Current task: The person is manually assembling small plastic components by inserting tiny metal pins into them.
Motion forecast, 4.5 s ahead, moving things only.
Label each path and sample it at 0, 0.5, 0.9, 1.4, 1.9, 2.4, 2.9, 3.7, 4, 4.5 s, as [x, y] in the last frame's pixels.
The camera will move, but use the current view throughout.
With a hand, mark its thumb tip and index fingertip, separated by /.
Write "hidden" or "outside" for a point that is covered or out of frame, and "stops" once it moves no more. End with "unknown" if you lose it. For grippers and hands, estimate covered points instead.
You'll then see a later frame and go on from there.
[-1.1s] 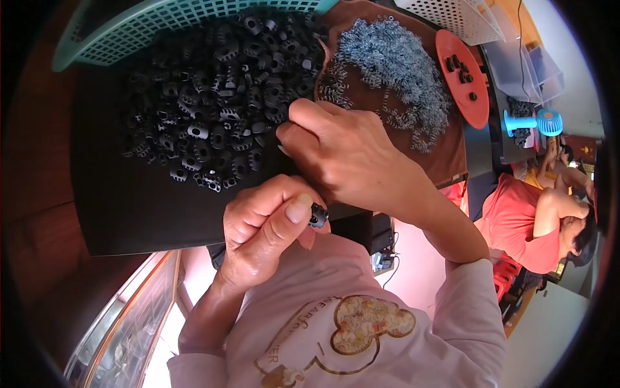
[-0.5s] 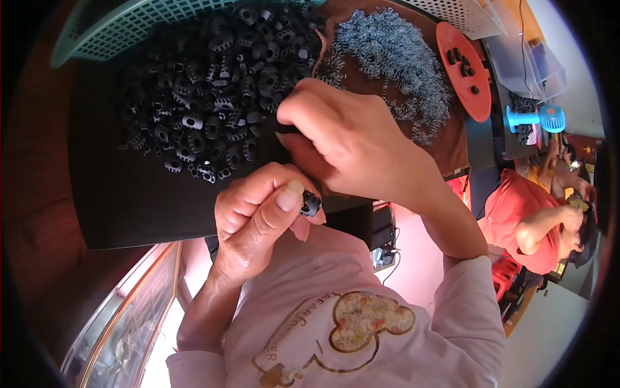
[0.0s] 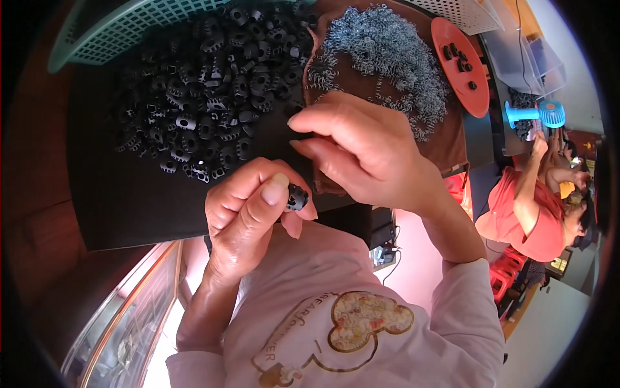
small black plastic claw clip: [296, 198] [283, 170] [283, 161] [285, 160] [290, 163] [291, 167] [292, 169] [299, 169] [301, 164] [304, 161]
tiny metal spring: hidden [313, 146] [308, 155] [301, 157] hidden hidden hidden hidden hidden hidden
left hand: [274, 180]/[303, 197] [250, 156]/[285, 172] [251, 149]/[284, 157] [254, 152]/[284, 147] [261, 155]/[291, 159] [266, 159]/[291, 160] [273, 163]/[294, 165] [285, 176]/[302, 171] [287, 168]/[307, 173] [290, 164]/[308, 162]
right hand: [307, 151]/[302, 128] [319, 139]/[326, 138] [321, 147]/[323, 143] [319, 164]/[317, 155] [314, 168]/[312, 160] [311, 178]/[311, 169] [309, 179]/[309, 171] [315, 168]/[312, 156] [318, 162]/[306, 144] [309, 183]/[319, 153]

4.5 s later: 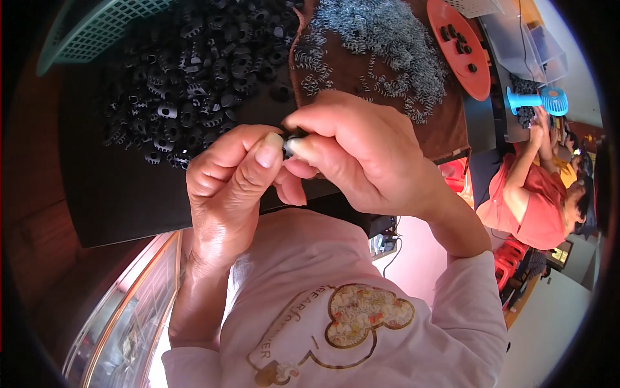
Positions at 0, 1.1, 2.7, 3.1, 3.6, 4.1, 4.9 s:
small black plastic claw clip: [289, 144] [298, 158] hidden hidden hidden hidden hidden
left hand: [272, 147]/[294, 145] [280, 151]/[298, 147] [289, 159]/[309, 165] [281, 168]/[283, 186] [286, 182]/[286, 187] [312, 179]/[303, 184] [324, 188]/[317, 185]
right hand: [295, 167]/[303, 134] [302, 166]/[307, 136] [465, 92]/[465, 83] [372, 157]/[375, 147] [372, 160]/[364, 152] [377, 139]/[371, 135] [377, 134]/[376, 129]

